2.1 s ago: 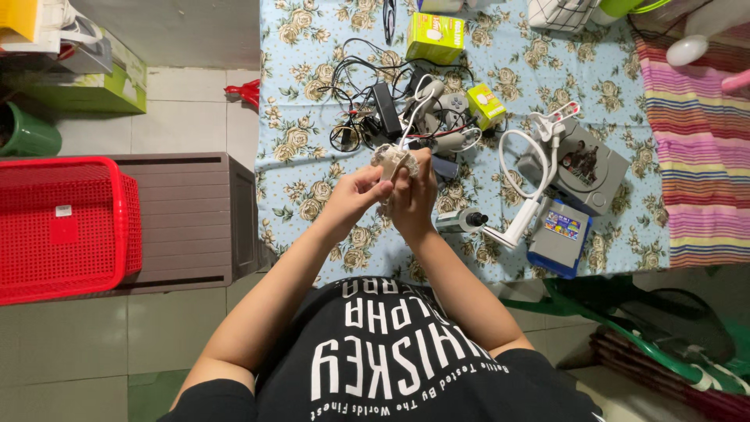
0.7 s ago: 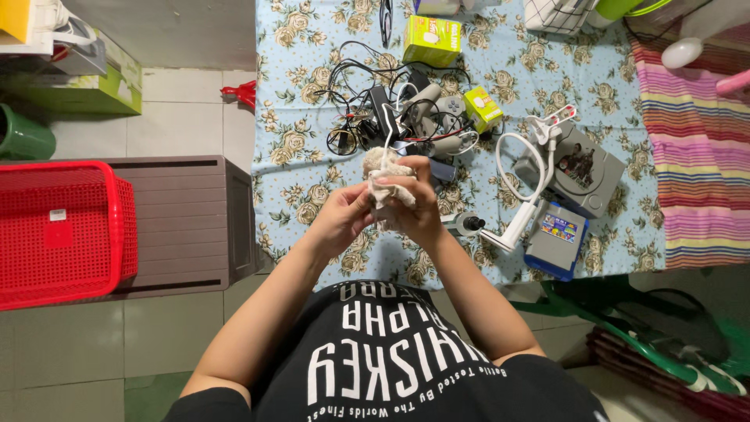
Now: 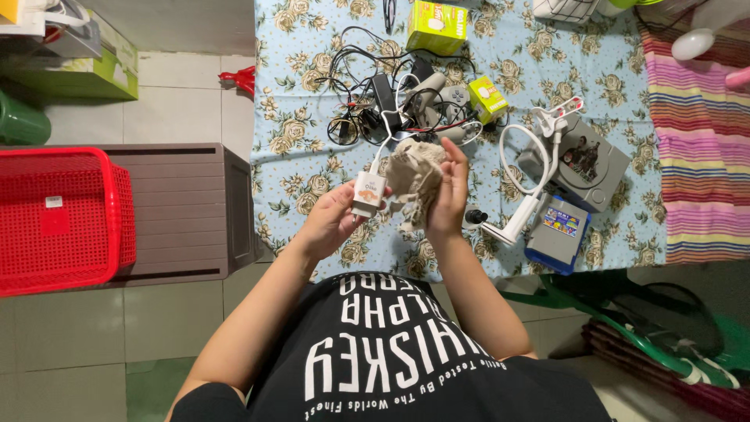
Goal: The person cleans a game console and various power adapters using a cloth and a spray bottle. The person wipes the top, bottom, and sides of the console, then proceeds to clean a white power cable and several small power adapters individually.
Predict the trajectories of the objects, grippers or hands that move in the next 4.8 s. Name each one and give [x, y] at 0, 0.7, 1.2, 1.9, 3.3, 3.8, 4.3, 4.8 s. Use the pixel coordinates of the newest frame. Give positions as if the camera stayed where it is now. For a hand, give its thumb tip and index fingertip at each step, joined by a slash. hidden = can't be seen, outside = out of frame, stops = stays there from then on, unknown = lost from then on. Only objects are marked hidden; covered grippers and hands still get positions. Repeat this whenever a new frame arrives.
white charger with cable: [368, 193] [372, 194] [368, 195] [375, 184] [374, 182] [371, 169] [367, 170] [373, 172]
beige cleaning cloth: [415, 179] [381, 187] [380, 184] [397, 188] [399, 191] [388, 193] [389, 204] [381, 212]
left hand: [350, 191]/[376, 183] [365, 196]/[379, 185] [359, 193]/[377, 182] [378, 196]/[387, 182] [370, 188]/[378, 174] [375, 186]/[372, 157] [365, 177]/[358, 151] [369, 179]/[367, 160]
right hand: [444, 165]/[443, 144] [374, 170]/[384, 165] [378, 161]/[375, 162] [387, 172]/[394, 169] [422, 157]/[406, 161] [384, 179]/[388, 171] [389, 197]/[388, 181] [390, 197]/[385, 197]

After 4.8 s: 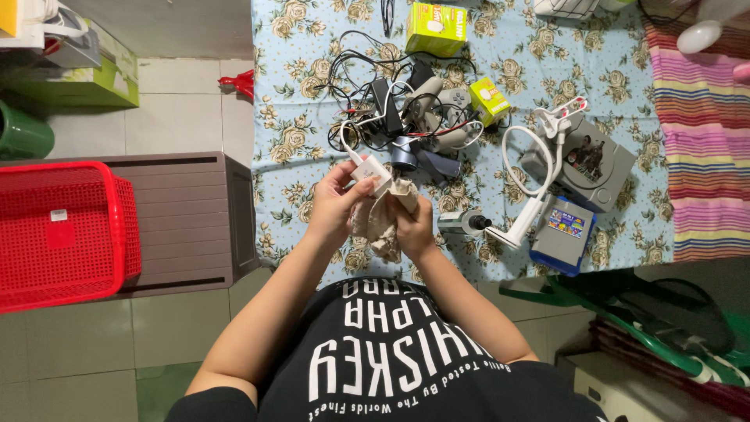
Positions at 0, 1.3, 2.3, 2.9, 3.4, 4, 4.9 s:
white charger with cable: [373, 176] [373, 202] [306, 194] [309, 182] [273, 162] [339, 190] [359, 191]
beige cleaning cloth: [382, 216] [382, 206] [409, 194] [402, 215] [448, 191] [421, 207] [392, 203]
left hand: [369, 182]/[367, 163] [371, 228]/[369, 211] [306, 199]/[317, 189] [381, 223]/[373, 221] [344, 194]/[341, 192] [366, 192]/[370, 202] [350, 209]/[343, 207]
right hand: [391, 200]/[385, 201] [379, 196]/[377, 180] [432, 164]/[434, 170] [417, 183]/[421, 184] [482, 163]/[478, 168] [442, 178]/[441, 183] [414, 171]/[405, 175]

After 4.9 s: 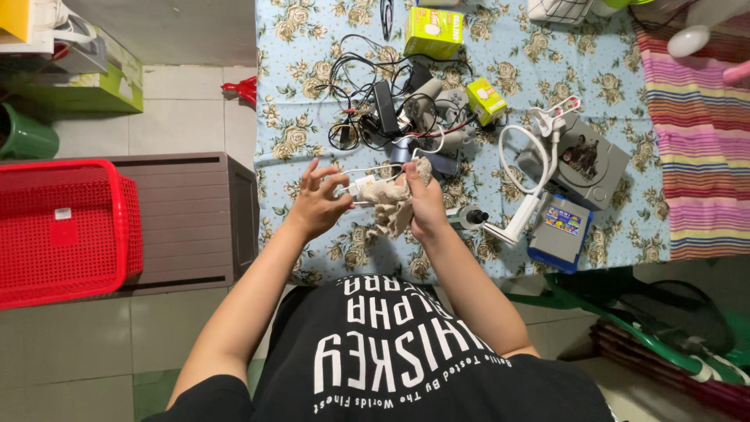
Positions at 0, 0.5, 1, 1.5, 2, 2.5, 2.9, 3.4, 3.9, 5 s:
white charger with cable: [360, 188] [365, 186] [366, 180] [367, 179] [365, 178] [368, 178] [366, 179] [367, 181] [363, 180] [364, 172]
beige cleaning cloth: [393, 199] [421, 189] [387, 220] [416, 197] [393, 210] [393, 211] [389, 216] [421, 185] [393, 212] [394, 209]
left hand: [352, 206]/[344, 204] [339, 200]/[330, 200] [363, 231]/[364, 221] [335, 214]/[316, 221] [370, 215]/[374, 198] [373, 226]/[372, 210] [360, 229]/[345, 229] [310, 216]/[301, 219] [380, 231]/[367, 227] [385, 196]/[382, 191]
right hand: [414, 167]/[405, 172] [455, 160]/[442, 158] [400, 191]/[394, 200] [448, 163]/[439, 178] [405, 181]/[415, 177] [416, 184]/[404, 185] [405, 177]/[401, 183] [451, 144]/[437, 165] [410, 172]/[404, 189] [397, 176]/[388, 195]

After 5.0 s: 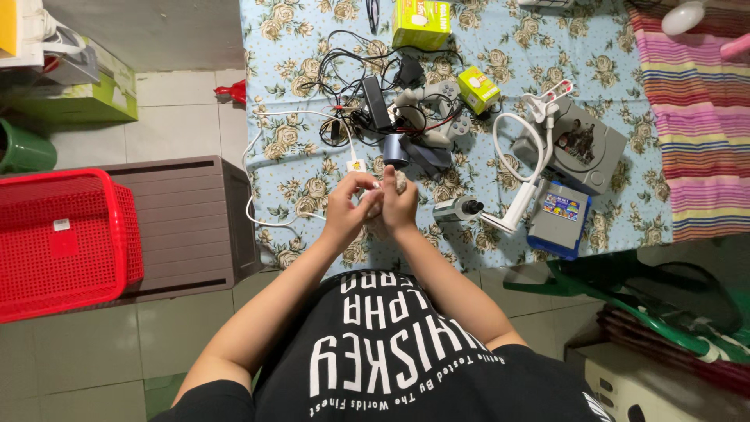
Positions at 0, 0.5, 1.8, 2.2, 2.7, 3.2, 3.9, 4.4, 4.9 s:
white charger with cable: [356, 168] [360, 172] [357, 174] [367, 174] [383, 177] [334, 137] [301, 150] [334, 162] [310, 158]
beige cleaning cloth: [384, 204] [402, 175] [391, 209] stops
left hand: [377, 191]/[374, 186] [354, 184]/[359, 190] [318, 171]/[320, 156] [337, 182]/[340, 178] [371, 172]/[369, 161] [346, 156]/[360, 149] [296, 169]/[305, 180] [335, 190]/[355, 190] [313, 167]/[337, 161]
right hand: [389, 170]/[382, 190] [458, 172]/[420, 153] [370, 180]/[376, 160] [357, 185]/[365, 148] [393, 191]/[384, 152] [376, 200]/[353, 200] [396, 201]/[396, 208] [360, 171]/[354, 173] [332, 227]/[344, 231]

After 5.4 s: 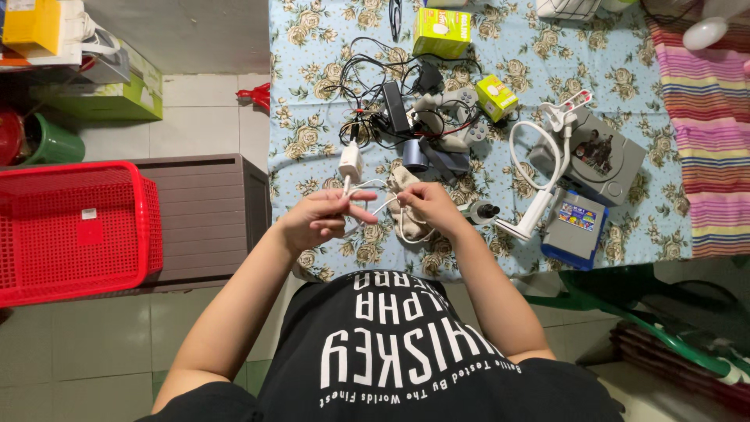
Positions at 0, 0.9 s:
white charger with cable: [350, 162] [335, 164]
left hand: [345, 197]/[370, 196] [338, 175]/[350, 184]
right hand: [400, 196]/[399, 204] [392, 187]/[392, 188]

